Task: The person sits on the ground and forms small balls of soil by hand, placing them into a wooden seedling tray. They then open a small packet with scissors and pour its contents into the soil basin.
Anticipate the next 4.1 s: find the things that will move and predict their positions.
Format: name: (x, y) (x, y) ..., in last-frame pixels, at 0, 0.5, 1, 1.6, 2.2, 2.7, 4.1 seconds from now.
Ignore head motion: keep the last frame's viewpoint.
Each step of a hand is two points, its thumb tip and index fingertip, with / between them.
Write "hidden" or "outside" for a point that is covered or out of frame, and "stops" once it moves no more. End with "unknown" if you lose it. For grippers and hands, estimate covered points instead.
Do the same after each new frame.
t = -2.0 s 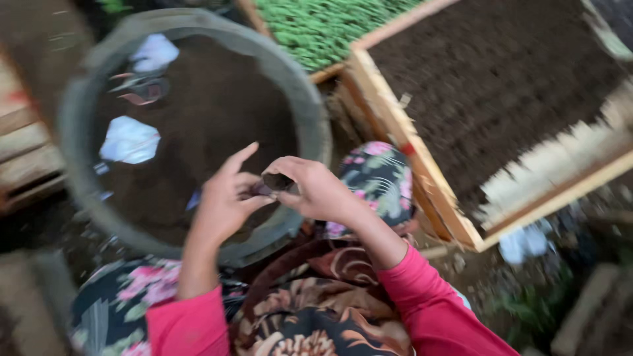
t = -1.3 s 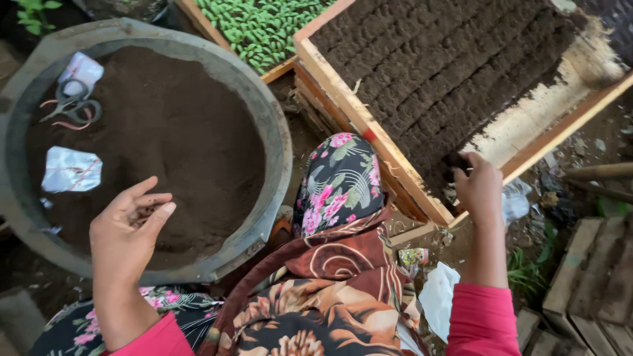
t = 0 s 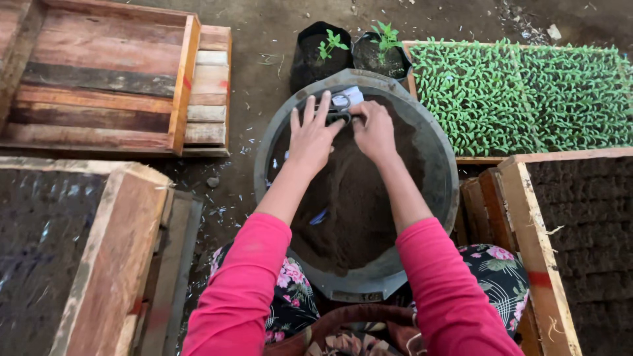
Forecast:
dark-handled scissors: (334, 110) (331, 106) (331, 110) (307, 103) (294, 116) (300, 124) (300, 131)
bundle of small plastic bags: (347, 98) (347, 98) (368, 121) (369, 129) (300, 180) (306, 182) (306, 182)
left hand: (330, 151)/(341, 124) (333, 145)/(334, 120) (327, 143)/(329, 122) (309, 108)/(304, 108) (297, 127)/(290, 126) (295, 136)/(292, 133) (314, 221)/(313, 218)
right hand: (355, 119)/(350, 112) (335, 130)/(339, 122) (361, 140)/(361, 137) (367, 134)/(384, 122) (299, 184)/(304, 167) (327, 116)/(326, 100) (362, 205)/(370, 188)

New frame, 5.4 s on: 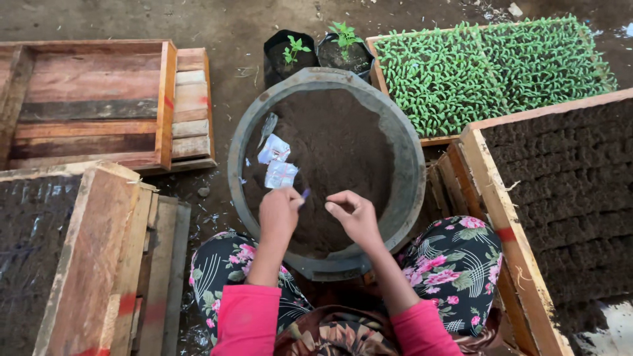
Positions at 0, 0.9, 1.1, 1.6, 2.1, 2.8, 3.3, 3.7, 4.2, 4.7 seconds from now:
small plastic seedling bag: (304, 196) (330, 194) (322, 194) (313, 193) (317, 197) (316, 199) (319, 205) (315, 201) (315, 198) (334, 205)
left hand: (303, 201)/(302, 204) (325, 197)/(325, 203) (318, 200)/(314, 197) (312, 197)/(315, 192) (318, 203)/(315, 193) (312, 208)/(310, 196) (323, 221)/(320, 192) (330, 211)/(321, 203) (323, 206)/(323, 190) (340, 218)/(344, 189)
right hand: (328, 207)/(329, 198) (341, 200)/(341, 197) (367, 187)/(377, 179) (336, 169)/(340, 179) (341, 152)/(327, 152) (325, 203)/(321, 197) (334, 211)/(331, 207) (337, 196)/(330, 186) (333, 211)/(333, 198) (337, 220)/(330, 189)

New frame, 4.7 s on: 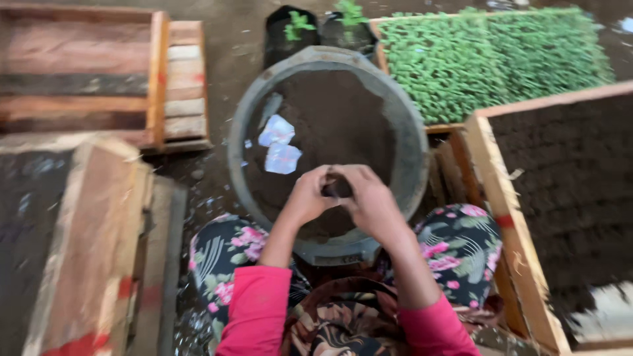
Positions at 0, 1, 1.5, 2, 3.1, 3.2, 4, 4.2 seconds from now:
small plastic seedling bag: (336, 187) (602, 292) hidden hidden hidden hidden hidden hidden
small plastic seedling bag: hidden hidden (291, 193) (295, 189) (320, 176) stops
left hand: (342, 200)/(346, 172) (325, 188)/(322, 166) (269, 164)/(269, 152) (293, 197)/(293, 191) (315, 175)/(313, 180) (315, 176)/(311, 172) (316, 183)/(314, 174) (318, 184)/(317, 179)
right hand: (339, 202)/(333, 171) (609, 306)/(607, 284) (459, 220)/(454, 193) (339, 214)/(332, 203) (330, 173)/(329, 173) (344, 157)/(344, 154) (349, 141)/(337, 141) (348, 130)/(332, 131)

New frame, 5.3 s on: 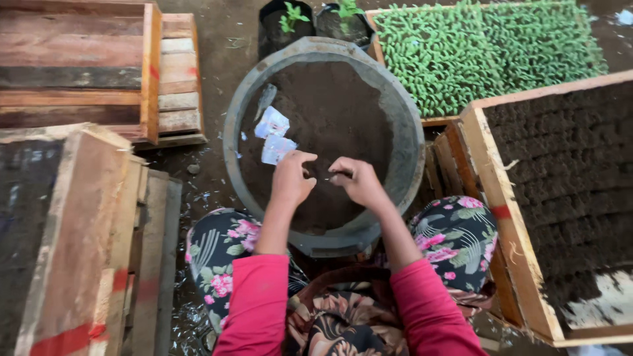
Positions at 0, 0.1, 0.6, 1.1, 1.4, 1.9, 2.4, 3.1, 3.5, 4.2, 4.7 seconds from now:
small plastic seedling bag: (315, 172) (331, 176) (404, 197) outside (612, 280) hidden hidden hidden hidden hidden hidden
small plastic seedling bag: hidden hidden hidden hidden hidden (291, 179) (312, 172) (322, 178) (317, 169) stops
left hand: (314, 180)/(316, 158) (331, 191)/(332, 164) (357, 202)/(358, 168) (297, 194)/(294, 184) (288, 187)/(293, 184) (289, 179)/(283, 182) (315, 177)/(312, 177) (320, 176)/(319, 179) (316, 179)/(318, 175) (321, 180)/(318, 171) (318, 182)/(311, 172)
right hand: (334, 179)/(331, 174) (347, 183)/(344, 178) (392, 207)/(398, 185) outside (618, 297)/(612, 273) (529, 209)/(548, 194) (314, 190)/(316, 178) (331, 174)/(331, 171) (338, 166)/(343, 172) (350, 134)/(336, 134) (341, 132)/(326, 132)

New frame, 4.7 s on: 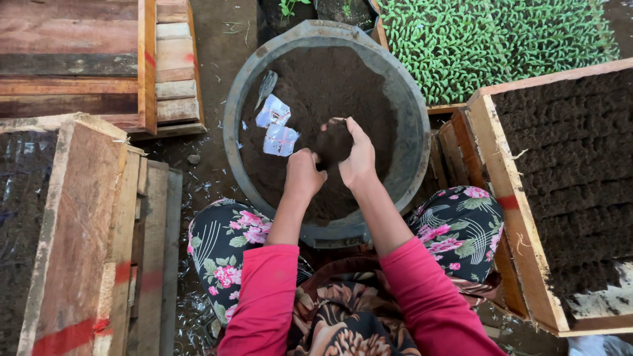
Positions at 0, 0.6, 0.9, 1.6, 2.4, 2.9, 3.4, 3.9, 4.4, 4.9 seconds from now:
small plastic seedling bag: (321, 163) (325, 170) (326, 169) (341, 169) (537, 212) outside hidden hidden hidden hidden
small plastic seedling bag: hidden hidden hidden hidden hidden (300, 171) (295, 173) (327, 162) (326, 158) (319, 159)
left hand: (323, 172)/(315, 161) (318, 170)/(317, 158) (318, 173)/(322, 155) (331, 181)/(338, 153) (317, 174)/(314, 157) (294, 175)/(298, 174) (285, 176)/(291, 174) (327, 163)/(323, 162) (320, 163)/(316, 160) (316, 163)/(319, 158)
right hand: (346, 120)/(331, 120) (328, 174)/(321, 170) (352, 165)/(346, 164) (350, 171)/(347, 163) (525, 221)/(535, 201) outside (610, 219)/(628, 204) (331, 172)/(333, 160) (356, 134)/(362, 130) (344, 136)/(335, 141)

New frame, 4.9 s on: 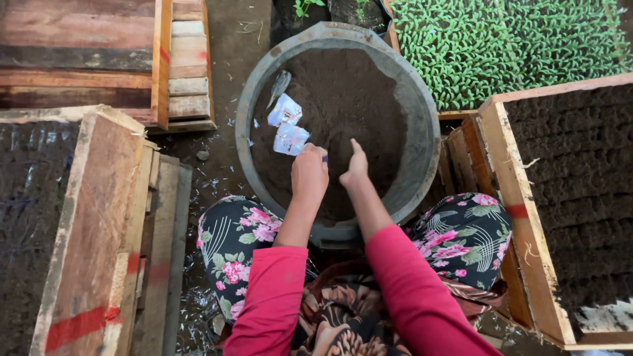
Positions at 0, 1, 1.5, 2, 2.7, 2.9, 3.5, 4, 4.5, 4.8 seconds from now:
small plastic seedling bag: (325, 158) (330, 163) (334, 169) (359, 177) outside outside hidden hidden hidden hidden
left hand: (322, 162)/(326, 158) (328, 174)/(326, 164) (327, 170)/(330, 158) (359, 193)/(358, 169) (307, 175)/(297, 163) (302, 172)/(303, 167) (291, 166)/(289, 174) (304, 175)/(305, 172) stops
right hand: (351, 136)/(342, 141) (355, 128)/(342, 127) (339, 174)/(333, 172) (373, 188)/(367, 163) outside outside (621, 239)/(627, 225) (389, 179)/(381, 166) (357, 183)/(356, 171) (343, 186)/(354, 155)

